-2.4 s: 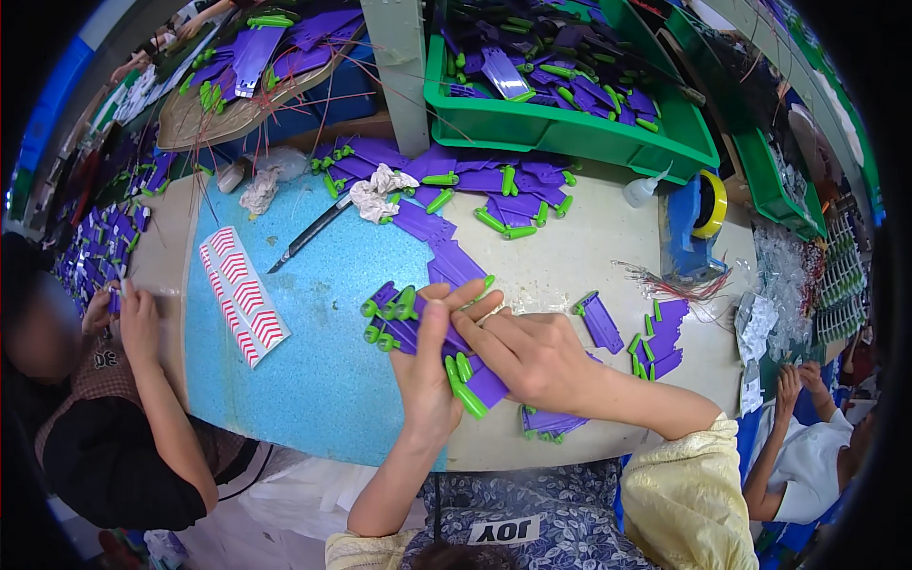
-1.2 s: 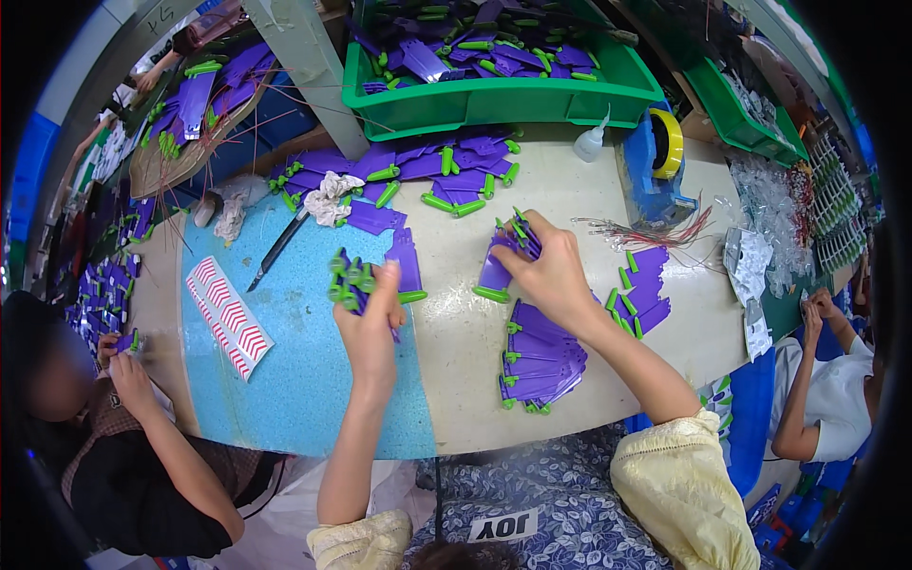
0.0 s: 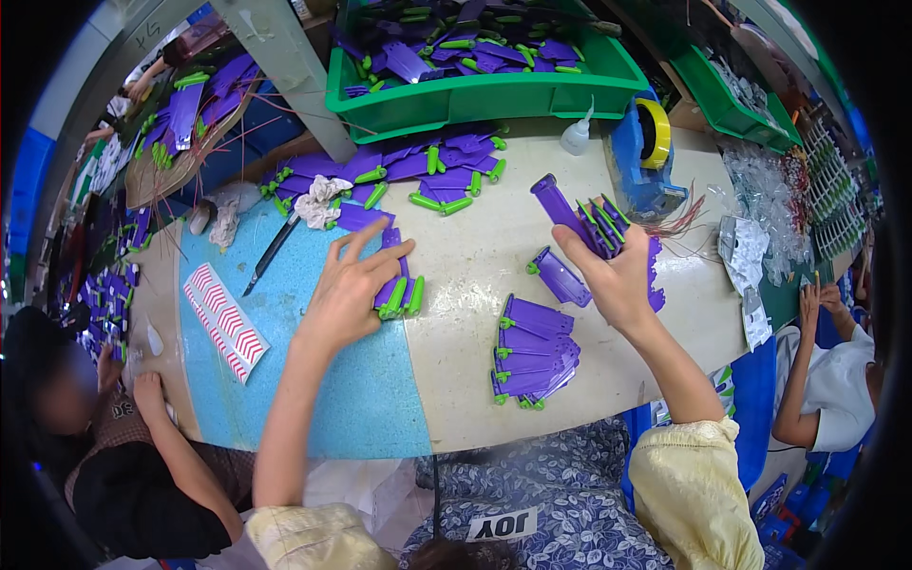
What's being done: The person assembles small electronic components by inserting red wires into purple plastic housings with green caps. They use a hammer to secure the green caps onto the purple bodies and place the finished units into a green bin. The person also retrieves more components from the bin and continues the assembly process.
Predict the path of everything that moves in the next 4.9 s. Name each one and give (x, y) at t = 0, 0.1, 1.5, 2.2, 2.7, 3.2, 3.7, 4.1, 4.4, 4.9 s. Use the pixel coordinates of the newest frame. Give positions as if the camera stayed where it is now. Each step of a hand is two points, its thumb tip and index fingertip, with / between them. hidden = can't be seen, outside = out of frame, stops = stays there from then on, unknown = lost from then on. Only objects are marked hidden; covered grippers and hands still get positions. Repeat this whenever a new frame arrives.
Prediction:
large bunch of purple housings with green caps: (393, 288) (410, 285) (557, 298) (552, 310) stops
small bunch of purple housings with green caps: (594, 225) (569, 230) hidden hidden hidden hidden hidden hidden hidden hidden
purple housing with green cap: (403, 274) (426, 281) hidden hidden hidden hidden hidden hidden hidden hidden
purple housing with green cap: hidden hidden hidden (515, 282) (544, 252) (549, 252) stops
thin red wire: hidden hidden hidden (601, 222) (571, 259) (555, 252) (556, 250) (556, 249) (553, 251) (554, 258)
left hand: (392, 284)/(396, 266) (392, 280)/(404, 255) (565, 260)/(583, 269) (514, 293)/(524, 277) (537, 275)/(544, 217) (542, 272)/(538, 212) (548, 271)/(541, 214) (545, 270)/(541, 216) (545, 271)/(542, 219) (550, 279)/(548, 234)
right hand: (551, 239)/(562, 232) (534, 240)/(543, 237) (640, 293)/(638, 251) (573, 220)/(573, 210) (554, 256)/(556, 256) (550, 247)/(549, 243) (549, 249)/(552, 247) (560, 252)/(563, 242) (555, 263)/(554, 254) (560, 270)/(551, 263)

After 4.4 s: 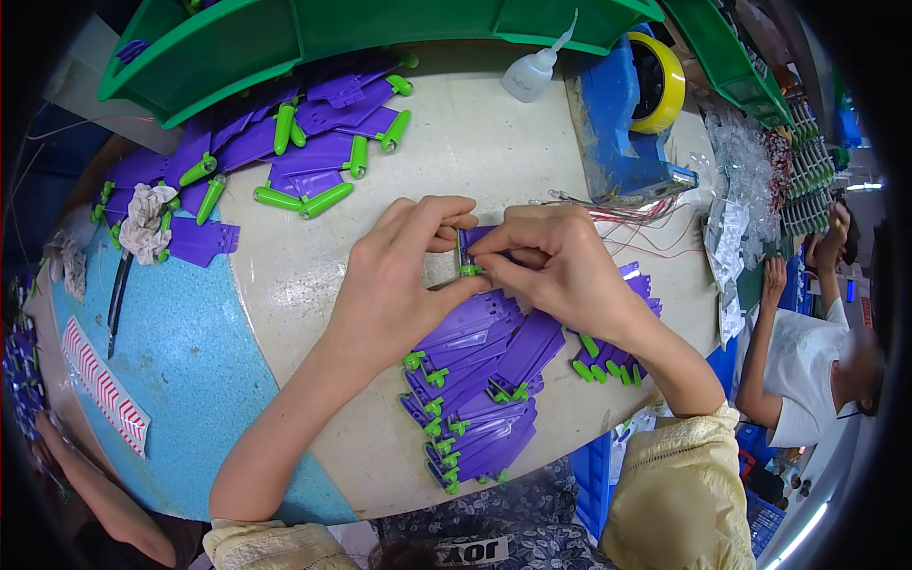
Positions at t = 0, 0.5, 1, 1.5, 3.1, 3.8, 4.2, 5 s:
purple housing with green cap: (482, 247) (489, 256) (497, 252) (491, 250) (499, 220) (462, 231) (459, 189) (459, 189)
purple housing with green cap: hidden hidden hidden hidden hidden hidden (474, 334) (489, 268)
thin red wire: (487, 254) (490, 268) (500, 258) (498, 248) (525, 200) (515, 199) stops
thin red wire: hidden hidden hidden hidden hidden hidden (637, 257) (500, 275)
left hand: (475, 282)/(470, 205) (483, 294)/(480, 229) (479, 294)/(477, 231) (480, 293)/(475, 238) (486, 278)/(502, 207) (464, 259)/(457, 177) (455, 357)/(477, 334) (478, 304)/(474, 215)
right hand: (491, 271)/(489, 258) (500, 284)/(484, 274) (516, 268)/(498, 259) (505, 257)/(498, 254) (512, 253)/(493, 235) (482, 237)/(498, 236) (610, 280)/(614, 271) (495, 291)/(492, 286)

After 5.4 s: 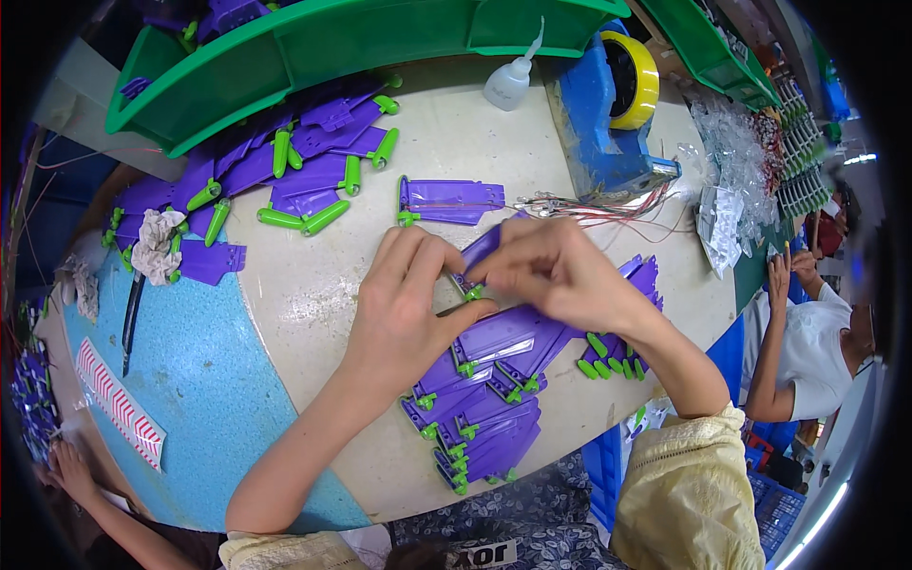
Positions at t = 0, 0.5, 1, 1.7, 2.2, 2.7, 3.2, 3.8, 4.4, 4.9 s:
purple housing with green cap: (484, 255) (495, 248) (489, 251) (488, 252) (490, 256) (470, 274) (463, 275) (449, 209) stops
purple housing with green cap: hidden hidden hidden hidden hidden hidden hidden (479, 283) (480, 262) (482, 276)
thin red wire: (492, 254) (509, 231) (517, 223) (516, 227) (511, 236) hidden hidden (494, 213) stops
thin red wire: hidden hidden hidden hidden hidden hidden hidden (595, 233) (603, 243) (493, 281)
strip of clear tape: hidden hidden (666, 153) (483, 259) (487, 257) hidden hidden hidden hidden hidden
left hand: (472, 307)/(464, 254) (483, 315)/(465, 287) (478, 311)/(497, 224) (478, 309)/(482, 241) (476, 308)/(483, 273) (488, 309)/(456, 227) (488, 296)/(456, 230) (445, 310)/(456, 279) (450, 300)/(455, 258) (478, 308)/(459, 238)
right hand: (498, 276)/(492, 272) (525, 238)/(528, 222) (666, 148)/(652, 166) (504, 285)/(484, 264) (518, 238)/(527, 230) (494, 245)/(491, 235) (476, 275)/(483, 272) (577, 231)/(577, 224) (559, 248)/(567, 239) (493, 297)/(479, 289)

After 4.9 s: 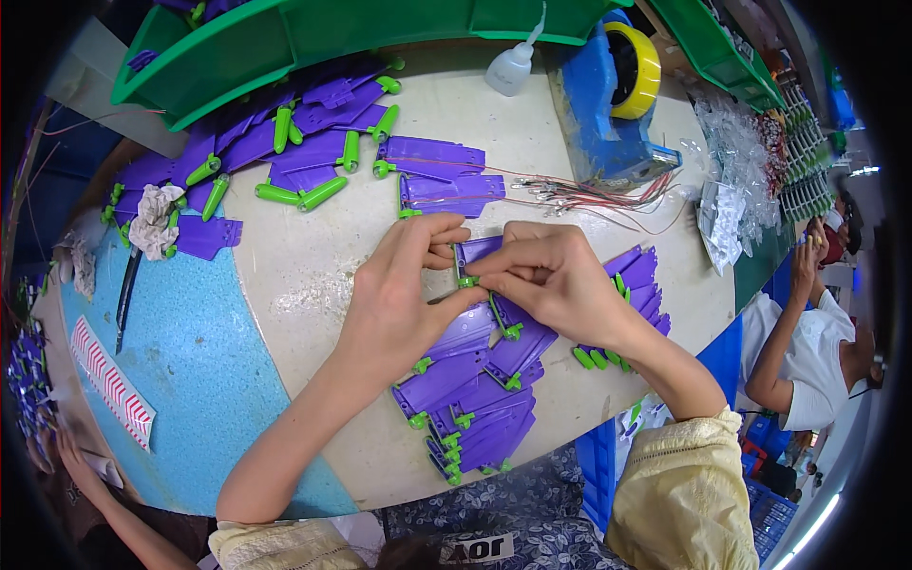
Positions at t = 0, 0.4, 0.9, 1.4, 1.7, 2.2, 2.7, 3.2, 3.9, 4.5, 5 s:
purple housing with green cap: (480, 258) (482, 237) (490, 235) (492, 240) (483, 236) (480, 236) (477, 234) (475, 234) (478, 233) (493, 235) (463, 257)
thin red wire: (492, 264) (499, 226) (506, 223) (532, 215) (524, 211) (521, 211) (517, 210) (515, 210) (518, 210) (523, 213) hidden
strip of clear tape: hidden hidden hidden hidden hidden hidden (640, 191) (647, 168) (640, 182) (485, 246) hidden
left hand: (475, 292)/(458, 218) (473, 296)/(459, 263) (476, 296)/(448, 280) (479, 292)/(510, 205) (474, 287)/(496, 195) (472, 295)/(485, 203) (469, 290)/(484, 203) (468, 292)/(480, 204) (470, 290)/(482, 200) (475, 297)/(486, 231) (478, 291)/(466, 200)
right hand: (491, 280)/(477, 271) (502, 244)/(508, 244) (514, 224)/(522, 225) (670, 127)/(659, 146) (669, 114)/(653, 138) (649, 90)/(638, 110) (666, 172)/(623, 216) (656, 180)/(642, 187) (640, 186)/(642, 200) (509, 269)/(492, 253) (475, 256)/(491, 254)

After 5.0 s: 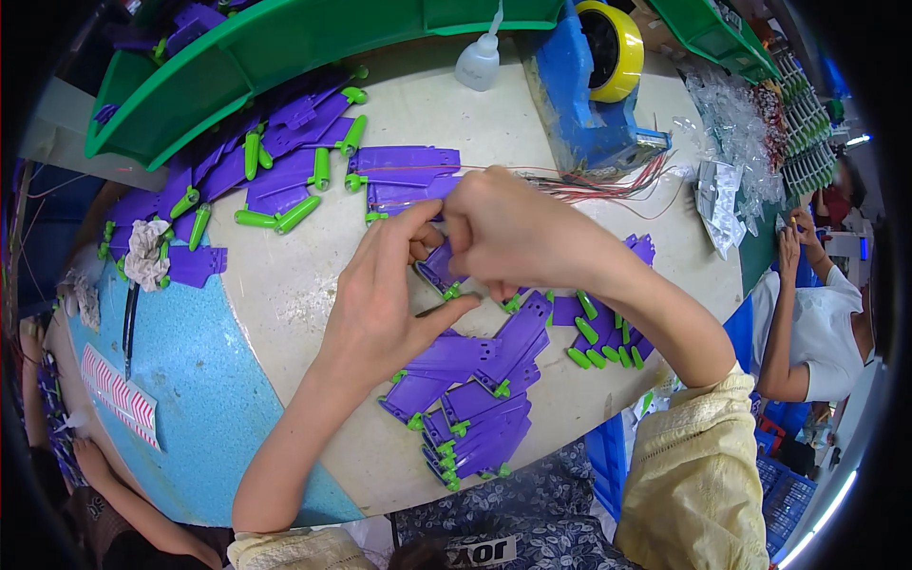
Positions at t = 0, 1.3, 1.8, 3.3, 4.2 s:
purple housing with green cap: (443, 265) (434, 204) stops
purple housing with green cap: hidden (474, 257) (455, 279) (456, 275) (469, 239)
thin red wire: hidden (496, 294) (456, 275) (460, 283) (486, 231)
left hand: (463, 296)/(438, 208) (443, 298)/(438, 245) (457, 305)/(443, 234) (462, 304)/(429, 288) (458, 307)/(439, 288)
right hand: (456, 262)/(473, 259) (525, 298)/(535, 282) (458, 280)/(462, 268) (470, 290)/(460, 285) (488, 220)/(500, 221)

